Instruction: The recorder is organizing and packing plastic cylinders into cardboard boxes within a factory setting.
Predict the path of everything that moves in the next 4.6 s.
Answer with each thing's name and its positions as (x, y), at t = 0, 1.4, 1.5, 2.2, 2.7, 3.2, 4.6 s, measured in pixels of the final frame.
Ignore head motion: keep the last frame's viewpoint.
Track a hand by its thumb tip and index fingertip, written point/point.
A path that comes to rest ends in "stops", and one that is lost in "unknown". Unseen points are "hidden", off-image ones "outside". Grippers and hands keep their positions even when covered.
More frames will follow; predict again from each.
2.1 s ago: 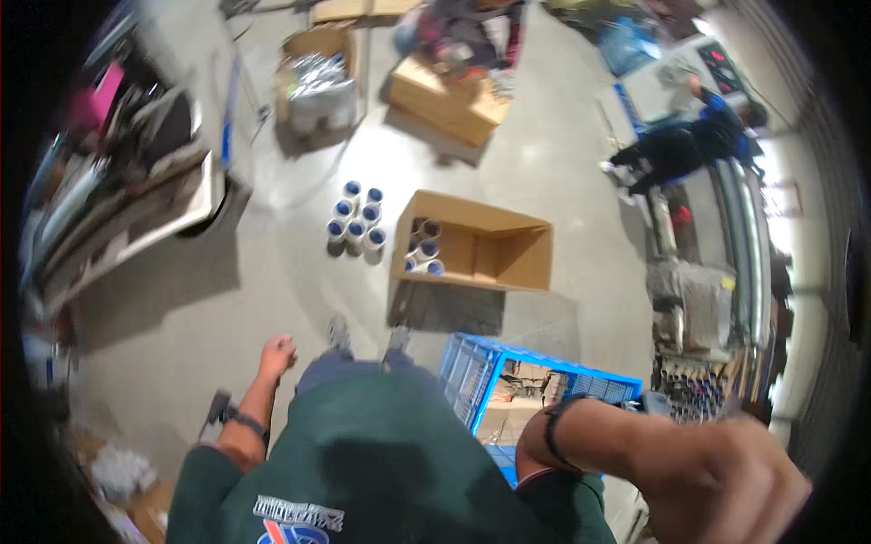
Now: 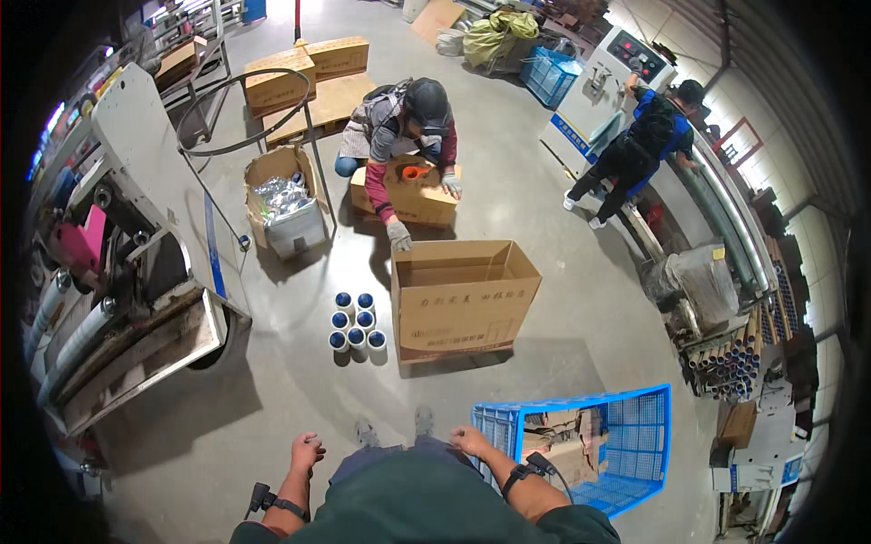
right hand: (449, 441)/(450, 437) (440, 449)/(442, 444) (440, 448)/(442, 443) (442, 447)/(443, 444) (441, 448)/(442, 445) (440, 442)/(445, 443) (503, 372)/(509, 357)

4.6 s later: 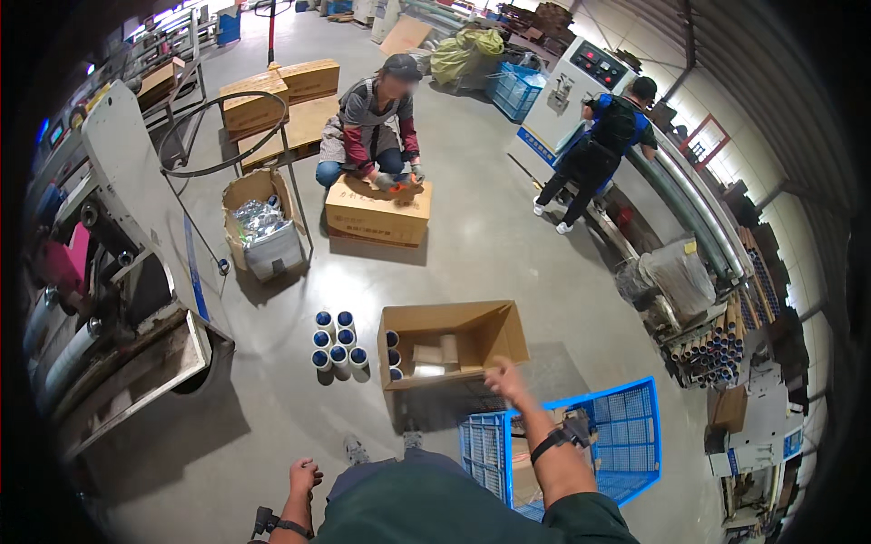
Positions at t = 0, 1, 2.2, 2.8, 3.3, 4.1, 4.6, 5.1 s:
left hand: (314, 467)/(311, 460) (313, 467)/(310, 460) (300, 471)/(298, 466) (276, 438)/(274, 433) (236, 389)/(238, 385) (243, 343)/(246, 337) (258, 289)/(265, 287) (253, 303)/(259, 300)
right hand: (488, 374)/(492, 360) (466, 447)/(466, 444) (441, 451)/(442, 454) (421, 413)/(421, 409) (389, 423)/(394, 421) (367, 434)/(372, 434) (318, 432)/(320, 429) (319, 423)/(325, 424)

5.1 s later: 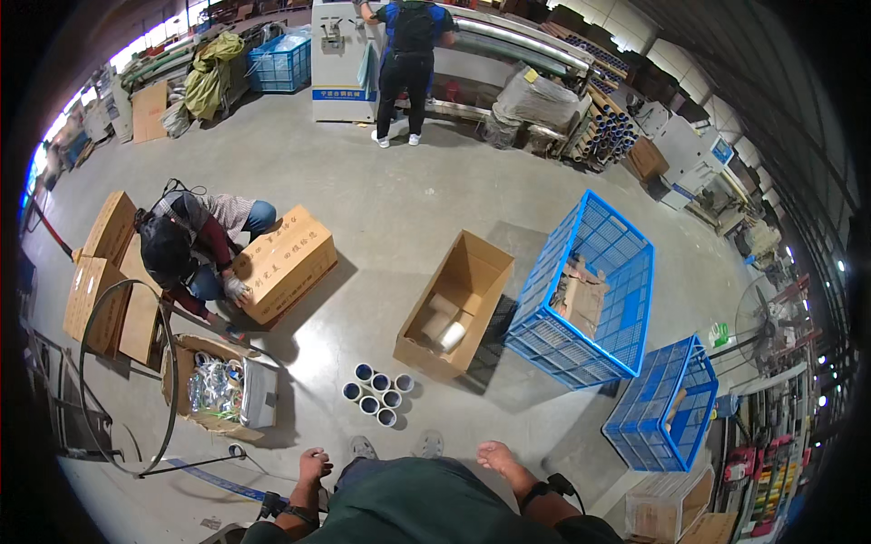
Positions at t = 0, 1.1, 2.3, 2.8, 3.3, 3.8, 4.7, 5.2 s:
left hand: (326, 457)/(323, 449) (336, 456)/(333, 450) (337, 469)/(333, 461) (333, 468)/(328, 460) (330, 472)/(325, 464) (323, 462)/(320, 455) (313, 464)/(311, 459) (311, 472)/(308, 465)
right hand: (478, 452)/(477, 448) (485, 455)/(484, 451) (480, 459)/(480, 454) (468, 409)/(472, 391) (476, 470)/(478, 467) (470, 450)/(467, 443) (449, 453)/(450, 451) (454, 474)/(453, 470)

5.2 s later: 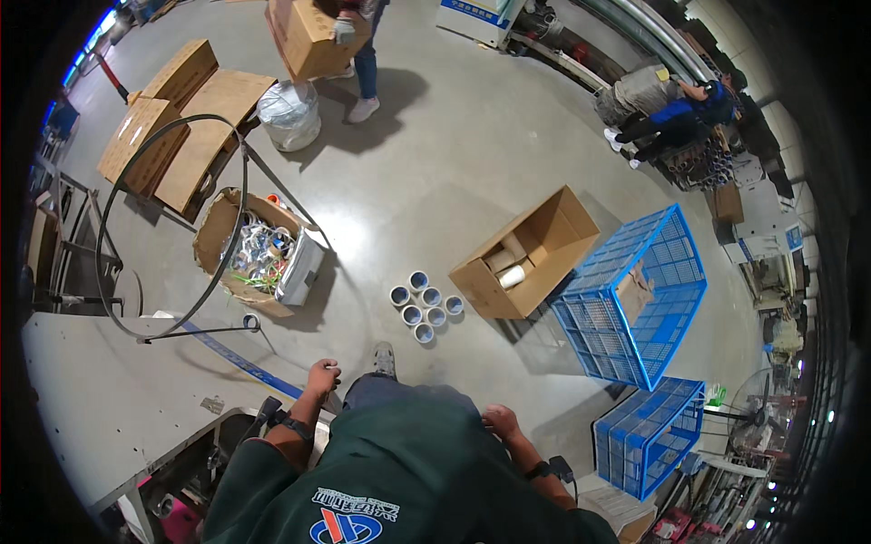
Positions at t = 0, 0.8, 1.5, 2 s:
left hand: (339, 371)/(337, 363) (359, 275)/(361, 260) (338, 128)/(342, 113) (345, 98)/(340, 95)
right hand: (483, 415)/(482, 411) (470, 385)/(468, 379) (440, 284)/(439, 289) (473, 133)/(474, 136)

